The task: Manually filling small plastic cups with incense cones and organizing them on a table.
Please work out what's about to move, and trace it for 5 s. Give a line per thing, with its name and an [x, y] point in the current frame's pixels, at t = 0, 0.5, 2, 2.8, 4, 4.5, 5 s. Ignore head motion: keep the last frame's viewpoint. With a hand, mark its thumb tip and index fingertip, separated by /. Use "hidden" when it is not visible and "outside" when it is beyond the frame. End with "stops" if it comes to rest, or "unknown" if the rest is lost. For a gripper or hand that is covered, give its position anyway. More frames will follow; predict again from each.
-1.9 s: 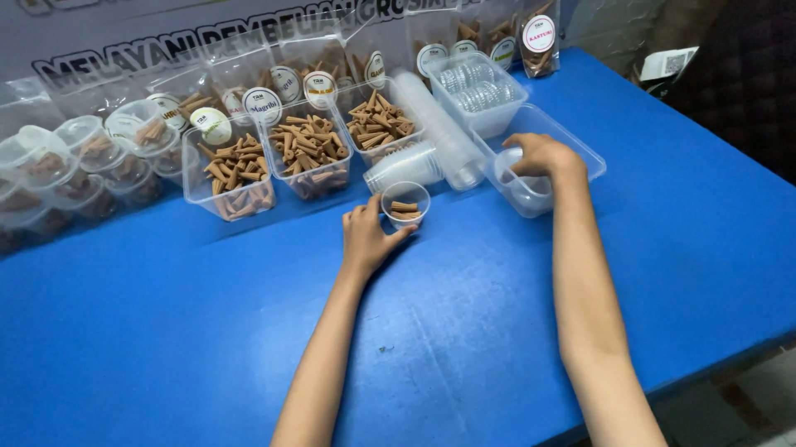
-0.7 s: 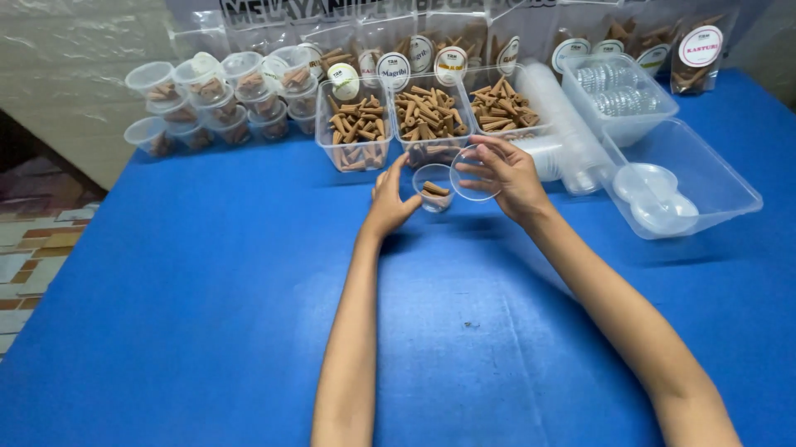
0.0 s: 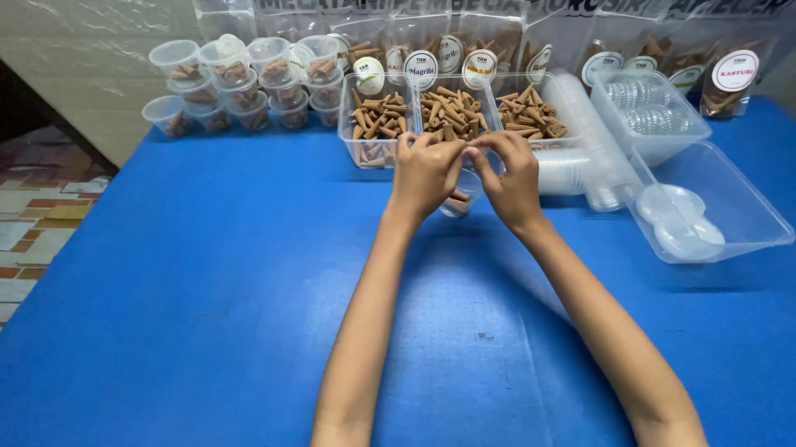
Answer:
right hand: [469, 146]/[470, 142] [479, 144]/[481, 146] [479, 152]/[477, 157] [477, 150]/[473, 151] [479, 151]/[479, 158] [484, 149]/[483, 154] [486, 147]/[482, 157]

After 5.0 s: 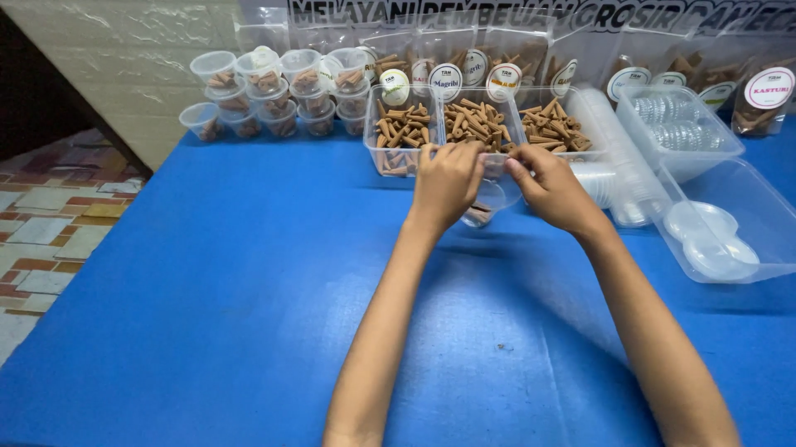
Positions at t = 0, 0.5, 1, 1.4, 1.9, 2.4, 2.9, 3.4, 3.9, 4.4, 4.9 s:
clear round plastic lid: [494, 163] [497, 163] [495, 163] [493, 163] [491, 163] [482, 189] [483, 192] [478, 187] [474, 186] [476, 190] [484, 191]
left hand: [486, 156]/[482, 150] [490, 164]/[493, 147] [495, 170]/[503, 162] [497, 163]/[500, 155] [493, 172]/[483, 164] [482, 213]/[470, 195] [476, 227]/[472, 195] [468, 218]/[469, 178] [472, 216]/[465, 175] [469, 223]/[465, 179] [470, 222]/[475, 179]
right hand: [510, 159]/[506, 169] [502, 168]/[501, 174] [501, 171]/[501, 174] [505, 170]/[501, 168] [506, 161]/[497, 160] [506, 199]/[496, 195] [503, 209]/[503, 200] [488, 211]/[488, 180] [489, 209]/[479, 175] [482, 223]/[482, 171] [491, 220]/[482, 172]

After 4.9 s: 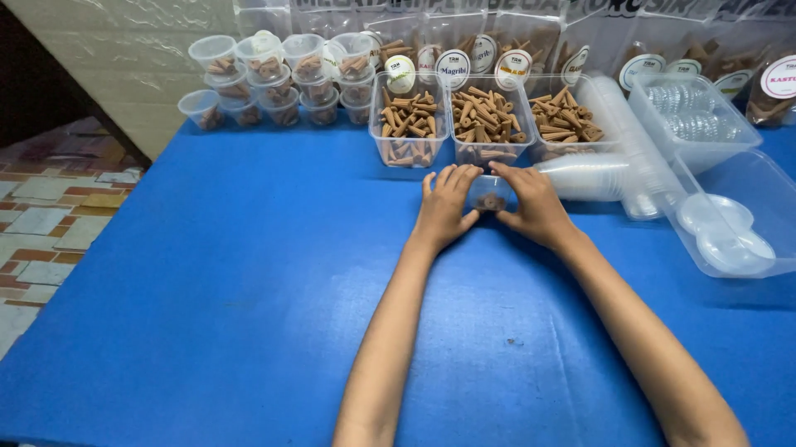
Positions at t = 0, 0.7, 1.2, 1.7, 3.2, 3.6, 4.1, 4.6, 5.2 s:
small clear plastic cup: [490, 196] [486, 198] [480, 200] [482, 202] [184, 125] [188, 96] [182, 86] stops
clear round plastic lid: [490, 181] [485, 183] [482, 186] [483, 185] [177, 115] [184, 85] [176, 74] stops
left hand: [476, 213]/[481, 169] [467, 213]/[474, 171] [458, 207]/[469, 170] [465, 200]/[487, 178] [213, 147]/[162, 113] [208, 120]/[185, 93] [193, 106]/[177, 83] [165, 90]/[176, 84] [209, 130]/[172, 107]
right hand: [497, 212]/[488, 162] [489, 213]/[481, 174] [487, 217]/[490, 181] [481, 213]/[488, 179] [201, 143]/[219, 124] [199, 118]/[210, 97] [203, 122]/[201, 85] [207, 129]/[213, 88] [224, 156]/[189, 120]

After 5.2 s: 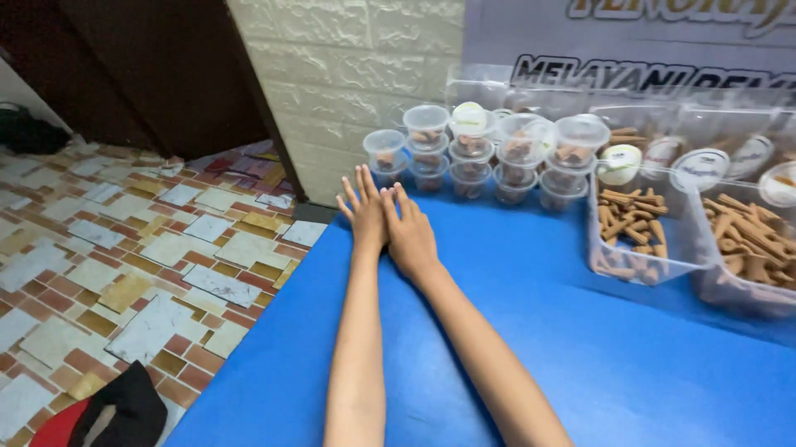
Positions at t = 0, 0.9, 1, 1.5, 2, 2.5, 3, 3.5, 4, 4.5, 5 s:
small clear plastic cup: hidden hidden hidden hidden hidden hidden outside [793, 344] [702, 336] [646, 310] [638, 312]
left hand: [389, 193]/[363, 169] [663, 346]/[648, 299] [686, 354]/[673, 305] [713, 343]/[702, 314] outside outside outside [753, 367]/[758, 312] [688, 371]/[666, 317] [628, 342]/[602, 294] [618, 338]/[596, 301]
right hand: [401, 225]/[384, 188] [690, 392]/[671, 333] [713, 399]/[696, 339] [740, 351]/[724, 336] outside outside outside outside [711, 362]/[766, 327] [645, 336]/[682, 289] [636, 344]/[673, 292]

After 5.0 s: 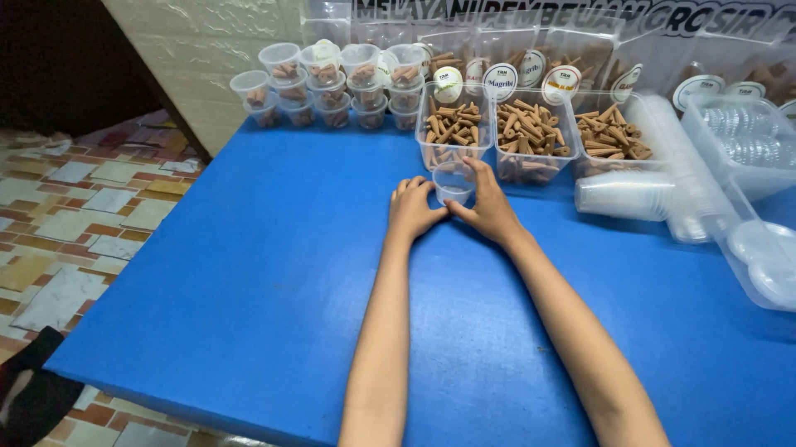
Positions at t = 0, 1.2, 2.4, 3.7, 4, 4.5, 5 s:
brown incense cone: hidden hidden [445, 139] hidden [445, 179] stops
left hand: [449, 210]/[437, 188] [464, 200]/[417, 143] [463, 195]/[420, 141] [462, 194]/[421, 142] [463, 195]/[421, 142] [463, 194]/[421, 142] [459, 204]/[419, 141]
right hand: [445, 202]/[461, 158] [462, 100]/[464, 93] [447, 143]/[448, 135] [448, 186]/[454, 185] [432, 127]/[445, 141] [410, 122]/[434, 160] [448, 152]/[460, 166]

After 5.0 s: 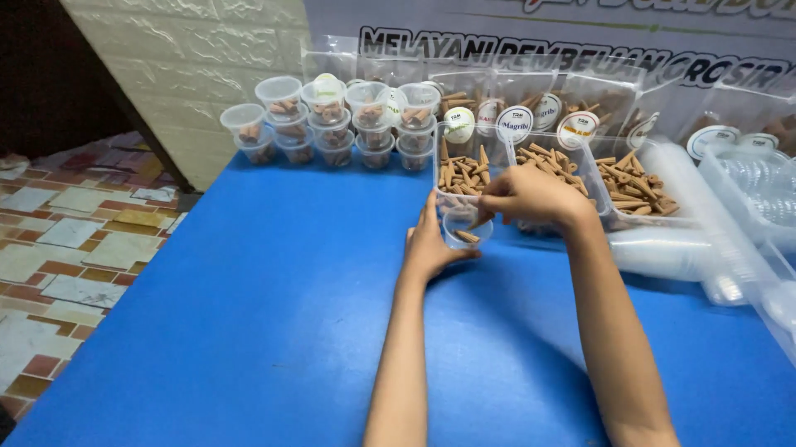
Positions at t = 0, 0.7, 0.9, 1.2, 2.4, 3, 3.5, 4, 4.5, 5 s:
small clear plastic cup: [468, 230] [459, 232] [465, 228] [464, 227] [459, 236] [465, 229] [466, 230] [460, 235] [457, 237] [486, 238]
brown incense cone: [478, 221] [458, 231] [454, 233] hidden hidden hidden hidden hidden hidden hidden
left hand: [479, 258]/[433, 187] [478, 261]/[433, 188] [477, 261]/[432, 187] [475, 252]/[432, 188] [477, 256]/[433, 186] [477, 252]/[433, 185] [479, 253]/[431, 185] [475, 262]/[431, 188] [474, 261]/[430, 189] [490, 266]/[455, 206]
right hand: [472, 206]/[483, 220] [461, 231]/[457, 233] [457, 195]/[459, 196] [436, 170]/[453, 186] [445, 226]/[473, 245] [439, 179]/[455, 203] [441, 173]/[466, 209] [442, 204]/[459, 234] [434, 215]/[462, 243] [481, 244]/[484, 249]

